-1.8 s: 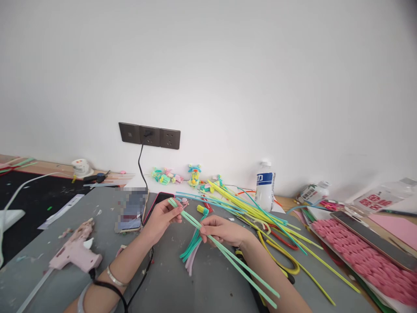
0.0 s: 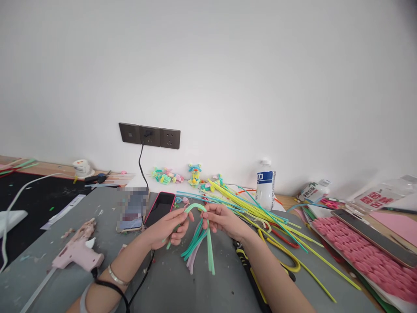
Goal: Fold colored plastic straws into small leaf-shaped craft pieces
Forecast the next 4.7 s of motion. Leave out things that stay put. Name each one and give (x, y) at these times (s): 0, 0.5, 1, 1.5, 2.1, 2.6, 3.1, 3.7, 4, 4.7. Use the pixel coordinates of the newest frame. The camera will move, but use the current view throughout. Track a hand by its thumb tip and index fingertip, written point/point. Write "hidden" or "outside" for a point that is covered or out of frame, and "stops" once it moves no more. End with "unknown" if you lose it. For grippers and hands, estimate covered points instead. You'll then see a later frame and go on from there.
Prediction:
light green straw bunch: (197, 208) (194, 218) (193, 221) (193, 221) (198, 224) (186, 209) (183, 212) (192, 214) (192, 215) (196, 218)
black and yellow cutters: (246, 262) (246, 262) (246, 262) (246, 262) (246, 262) (246, 262) (247, 260) (259, 287) (212, 281) (217, 270)
left hand: (191, 212)/(191, 223) (197, 217)/(197, 241) (203, 228)/(199, 244) (205, 235)/(202, 243) (197, 220)/(198, 241) (189, 210)/(180, 225) (185, 204)/(180, 223) (192, 216)/(181, 228) (192, 216)/(181, 230) (192, 220)/(189, 232)
right hand: (202, 214)/(203, 220) (200, 210)/(202, 215) (200, 211)/(203, 217) (199, 213)/(199, 219) (217, 213)/(214, 223) (241, 217)/(237, 218) (253, 272)/(257, 243) (266, 286)/(239, 266) (223, 282)/(209, 277) (217, 265)/(208, 264)

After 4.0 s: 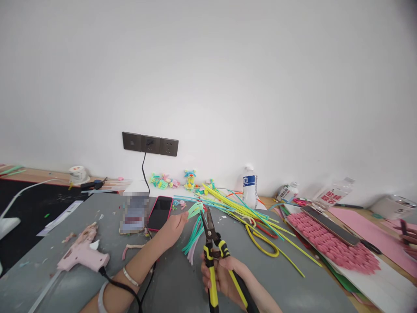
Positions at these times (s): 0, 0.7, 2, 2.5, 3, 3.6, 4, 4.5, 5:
light green straw bunch: (193, 212) (196, 215) (198, 216) (192, 235) (194, 230) (183, 233) stops
black and yellow cutters: (216, 251) (218, 245) (238, 241) (252, 247) (234, 246) (232, 241) stops
light blue straw bunch: (202, 200) (202, 200) (202, 200) (202, 200) (202, 200) (202, 200) (203, 198) (209, 201) (197, 209)
left hand: (192, 214)/(182, 228) (193, 218)/(189, 230) (191, 217)/(189, 228) (194, 222)/(188, 237) (195, 234)/(187, 238) (189, 216)/(186, 227) (189, 218)/(187, 225) (189, 207)/(193, 214) (199, 222)/(196, 228)
right hand: (222, 261)/(210, 261) (216, 250)/(208, 252) (241, 248)/(224, 244) (246, 250)/(243, 245) (234, 255)/(235, 240) (213, 206)/(209, 201) (208, 199)/(207, 201) (211, 188)/(208, 196) (195, 203)/(193, 206)

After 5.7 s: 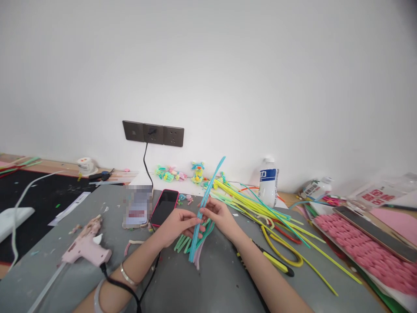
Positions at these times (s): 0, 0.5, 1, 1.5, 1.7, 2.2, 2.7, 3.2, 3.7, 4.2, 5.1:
light blue straw bunch: (203, 207) (202, 211) (200, 214) (204, 221) (206, 219) (205, 219) (198, 236) (196, 237) (195, 236) (195, 219) (201, 231)
left hand: (204, 220)/(203, 225) (204, 221)/(203, 227) (205, 223)/(199, 229) (207, 231)/(199, 237) (206, 229)/(202, 235) (204, 230)/(198, 233) (203, 234)/(209, 236) (202, 233)/(203, 239) (200, 228)/(201, 232) (202, 217)/(200, 217) (204, 225)/(192, 242)
right hand: (198, 209)/(199, 209) (198, 211)/(201, 212) (209, 201)/(209, 201) (212, 207)/(206, 206) (215, 210)/(212, 214) (204, 214)/(214, 219) (204, 214)/(207, 217) (209, 220)/(207, 218) (207, 216)/(207, 215) (206, 210)/(207, 210) (214, 221)/(208, 221)

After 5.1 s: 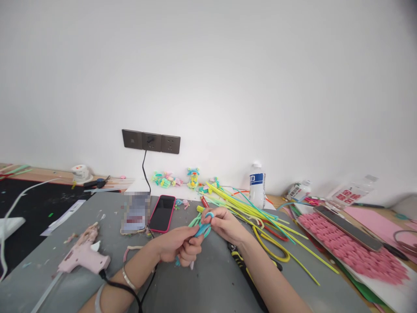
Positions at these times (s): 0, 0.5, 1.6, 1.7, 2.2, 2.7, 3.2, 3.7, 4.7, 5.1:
black and yellow cutters: (237, 257) (238, 248) (240, 261) (235, 263) (229, 254) (231, 258) (232, 260) (239, 250) (245, 239) (255, 241)
light blue straw bunch: (200, 227) (192, 211) (201, 215) (202, 215) (206, 222) (207, 221) (206, 221) (206, 220) (197, 233) (205, 231)
teal and pink cut straw bundle: (192, 263) (192, 263) (192, 263) (192, 263) (192, 263) (192, 263) (192, 263) (192, 263) (192, 263) (202, 241)
left hand: (202, 225)/(191, 242) (192, 207)/(196, 224) (195, 215)/(198, 227) (196, 215)/(200, 227) (200, 222)/(199, 237) (199, 222)/(193, 234) (199, 222)/(192, 233) (198, 222)/(192, 233) (196, 222)/(197, 220) (198, 259)/(208, 220)
right hand: (210, 221)/(205, 221) (239, 258)/(242, 241) (248, 271)/(228, 273) (242, 271)/(223, 274) (232, 257)/(216, 261) (233, 261)/(216, 264) (234, 262)/(220, 268) (235, 254)/(227, 259) (238, 236)/(243, 226) (207, 206)/(206, 206)

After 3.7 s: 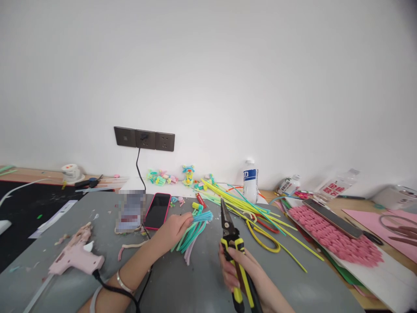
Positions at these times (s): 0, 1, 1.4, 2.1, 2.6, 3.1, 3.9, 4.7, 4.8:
black and yellow cutters: (232, 244) (239, 234) (246, 235) stops
light blue straw bunch: (201, 217) (192, 230) (199, 228) (200, 227) (189, 218) (191, 208) (189, 210) (186, 207) (186, 207)
teal and pink cut straw bundle: (192, 238) (192, 238) (197, 238) (199, 233) (189, 223) (191, 212) (189, 216) (188, 206) (188, 206)
small yellow and green folded straw piece: (197, 206) (197, 206) (198, 207) (213, 202) stops
single teal straw: hidden hidden hidden hidden hidden hidden (191, 212) (189, 190) (194, 200)
left hand: (193, 219)/(187, 230) (191, 219)/(193, 217) (193, 255)/(203, 217) (181, 242)/(202, 214) (183, 226)/(187, 203) (178, 217)/(185, 204) (184, 215)/(185, 211) (179, 203)/(180, 198) (186, 209)/(187, 206)
right hand: (229, 248)/(221, 254) (232, 231)/(237, 221) (202, 204)/(201, 203) (211, 202)/(211, 201) (190, 231)/(183, 210) (198, 210)/(194, 204) (196, 210)/(193, 212) (199, 201)/(199, 196) (196, 206)/(194, 204)

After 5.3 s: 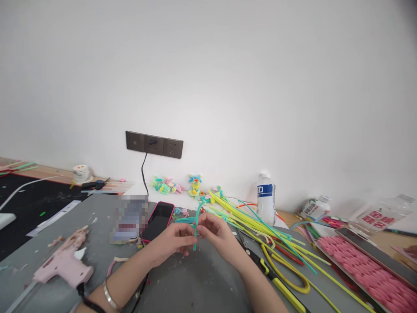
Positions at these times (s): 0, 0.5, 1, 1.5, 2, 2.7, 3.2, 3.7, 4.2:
single teal straw: (197, 220) (197, 221) (198, 223) (201, 227) (204, 234) (208, 227) (207, 227) (204, 231) (203, 232)
left hand: (199, 238)/(194, 240) (198, 231)/(190, 236) (199, 236)/(194, 241) (201, 237)/(190, 242) (196, 223)/(186, 233) (199, 233)/(193, 239) (199, 234)/(195, 244) (202, 245)/(190, 255) (201, 239)/(199, 252)
right hand: (196, 224)/(198, 228) (192, 222)/(196, 229) (194, 229)/(195, 236) (198, 227)/(197, 233) (200, 232)/(201, 238) (203, 228)/(200, 231) (202, 229)/(200, 232) (199, 236)/(197, 241) (201, 235)/(197, 240)

